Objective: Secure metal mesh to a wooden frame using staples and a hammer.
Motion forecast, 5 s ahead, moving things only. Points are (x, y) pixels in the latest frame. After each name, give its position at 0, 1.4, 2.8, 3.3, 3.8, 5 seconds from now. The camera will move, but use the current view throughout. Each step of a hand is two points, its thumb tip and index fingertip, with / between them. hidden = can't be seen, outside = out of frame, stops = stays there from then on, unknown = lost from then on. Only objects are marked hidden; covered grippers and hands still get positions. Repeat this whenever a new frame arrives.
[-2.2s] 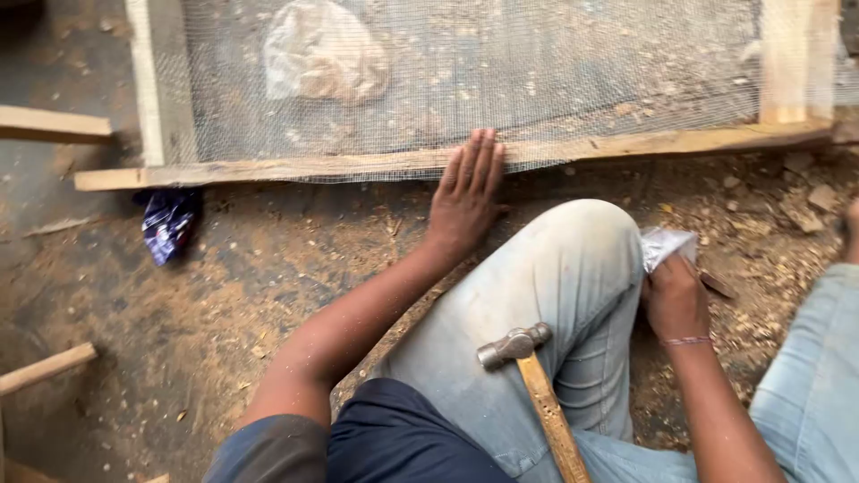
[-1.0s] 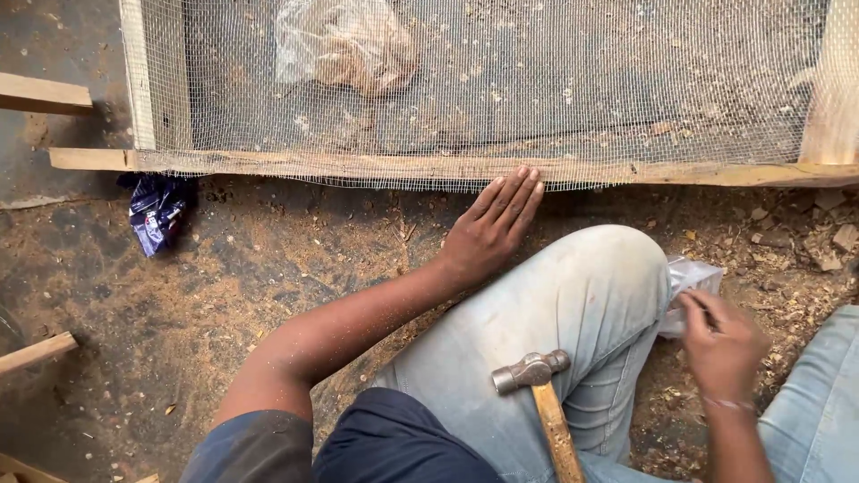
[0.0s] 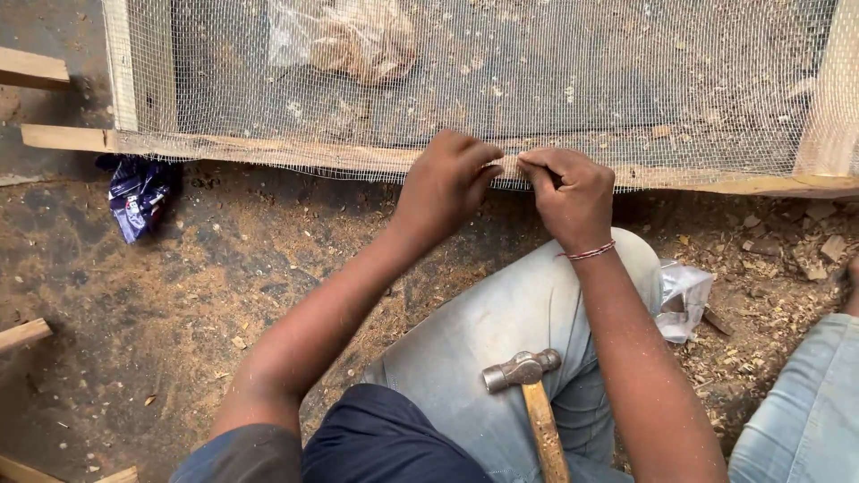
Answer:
ball-peen hammer with wooden handle: (540, 409) (540, 409) (605, 201) (717, 192) (752, 217) (612, 200)
left hand: (499, 171)/(496, 157) (512, 168)/(501, 127) (514, 173)/(499, 147) (518, 191)/(483, 128) (517, 198)/(480, 136) (520, 204)/(484, 140)
right hand: (524, 162)/(524, 155) (527, 163)/(523, 160) (580, 268)/(635, 208) (648, 301)/(749, 262) (616, 289)/(678, 225) (615, 260)/(622, 194)

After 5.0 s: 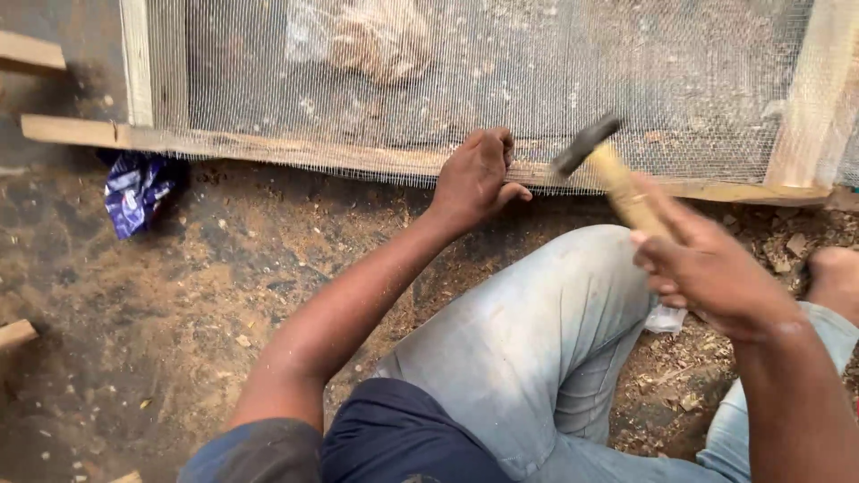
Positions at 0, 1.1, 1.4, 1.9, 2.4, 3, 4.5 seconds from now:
ball-peen hammer with wooden handle: (624, 192) (703, 235) (585, 254) (542, 382) stops
left hand: (533, 197)/(501, 134) (520, 212)/(500, 145) (520, 209)/(523, 152) (534, 193)/(577, 151) (542, 198)/(584, 162) (552, 207)/(584, 175) (596, 186)/(590, 169)
right hand: (631, 247)/(633, 187) (621, 291)/(692, 235) (576, 307)/(607, 248) (583, 397)/(585, 374) (638, 292)/(625, 281) (646, 295)/(646, 282) (616, 162)/(619, 153)

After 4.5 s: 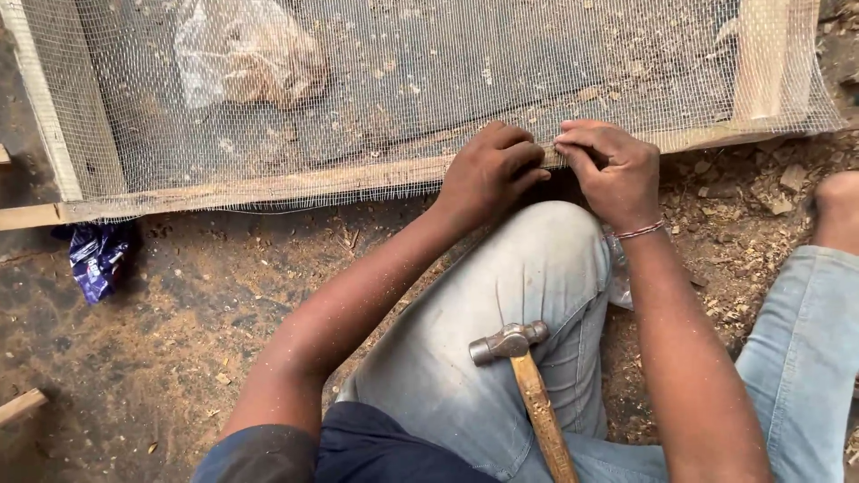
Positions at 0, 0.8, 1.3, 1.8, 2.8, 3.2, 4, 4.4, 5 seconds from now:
ball-peen hammer with wooden handle: (532, 389) (532, 389) (529, 392) (602, 202) (701, 225) (711, 222) (605, 213) (619, 212) (635, 205)
left hand: (544, 176)/(534, 159) (550, 152)/(544, 142) (559, 159)/(546, 146) (553, 159)/(542, 144) (549, 179)/(531, 131) (558, 193)/(522, 128) (555, 182)/(519, 126) stops
right hand: (561, 144)/(561, 134) (559, 149)/(555, 141) (519, 441)/(541, 409) (593, 257)/(640, 193) (642, 274)/(724, 236) (666, 269)/(757, 223) (603, 255)/(636, 189) (641, 243)/(679, 167) (638, 253)/(647, 179)

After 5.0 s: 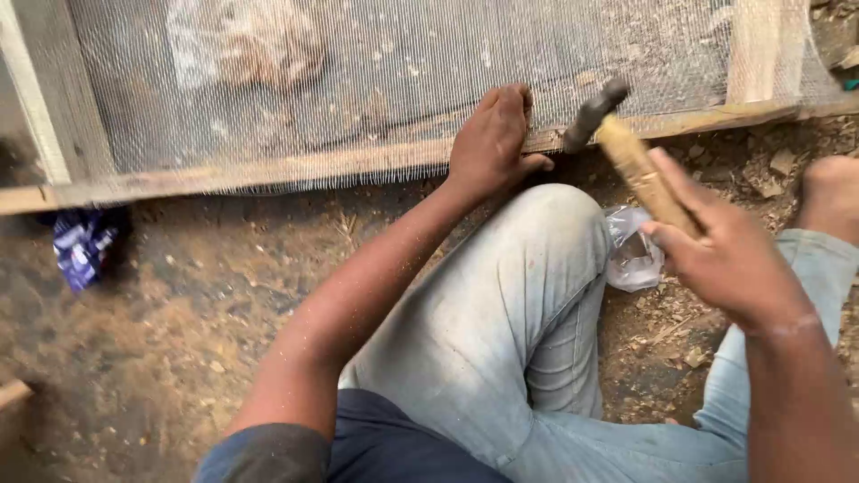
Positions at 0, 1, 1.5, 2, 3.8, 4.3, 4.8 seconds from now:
ball-peen hammer with wooden handle: (639, 172) (633, 199) (526, 398) (553, 378) stops
wooden frame covered with metal mesh: (409, 75) (409, 75) (409, 75) (412, 2) outside outside outside
left hand: (553, 168)/(521, 107) (551, 170)/(525, 105) (444, 240)/(394, 216) (310, 242)/(286, 236) (241, 113)/(255, 117) (363, 91)/(271, 63) (697, 137)/(739, 70)
right hand: (640, 230)/(649, 157) (627, 252)/(658, 196) (786, 237)/(803, 228) (764, 112)/(814, 99) unknown

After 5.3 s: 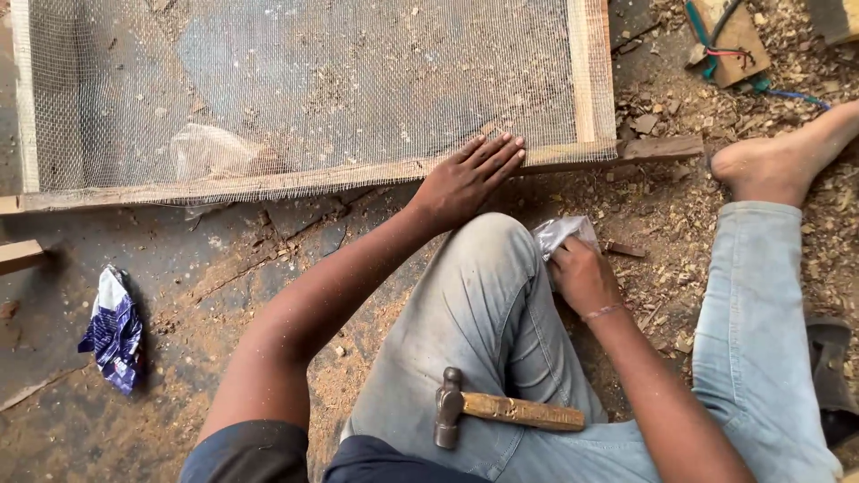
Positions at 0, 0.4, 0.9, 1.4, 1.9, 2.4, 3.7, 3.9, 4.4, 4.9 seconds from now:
ball-peen hammer with wooden handle: (505, 409) (505, 409) (505, 409) (505, 409) (505, 409) (482, 435) (596, 206) (734, 192) (742, 218) (724, 164)
left hand: (503, 205)/(522, 150) (532, 189)/(548, 146) (534, 179)/(538, 161) (539, 178)/(534, 158) (542, 173)/(537, 166) (541, 170)/(534, 165) (539, 182)/(531, 175) (545, 194)/(530, 164) (543, 204)/(521, 134) (545, 207)/(523, 153)
right hand: (553, 262)/(554, 257) (560, 245)/(559, 232) (558, 156)/(554, 150) (550, 164)/(550, 158) (548, 200)/(554, 191) (473, 451)/(485, 405) (569, 243)/(610, 192) (626, 240)/(708, 204) (652, 250)/(667, 228) (642, 210)/(696, 163)

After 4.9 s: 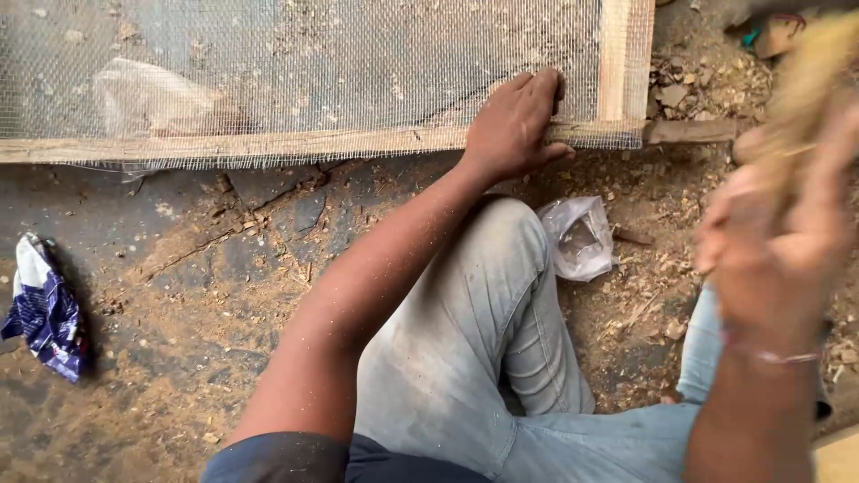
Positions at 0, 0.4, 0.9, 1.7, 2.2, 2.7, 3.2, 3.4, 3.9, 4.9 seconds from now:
ball-peen hammer with wooden handle: (803, 107) (704, 125) (752, 102) (624, 184) (714, 191) (706, 200) (706, 205) (702, 207) (693, 198) (681, 203)
left hand: (573, 155)/(550, 89) (566, 154)/(547, 81) (572, 154)/(552, 75) (565, 158)/(561, 78) (584, 211)/(580, 208) (571, 215)/(566, 211) (597, 123)/(603, 120) (606, 101)/(607, 101) (614, 94)/(620, 75) (609, 109)/(611, 89)
right hand: (719, 175)/(793, 114) (688, 183)/(719, 127) (745, 173)/(747, 131) (616, 219)/(661, 159) (682, 231)/(732, 175) (679, 237)/(721, 180) (683, 238)/(717, 184) (680, 236)/(708, 184) (673, 233)/(699, 179) (663, 236)/(688, 186)

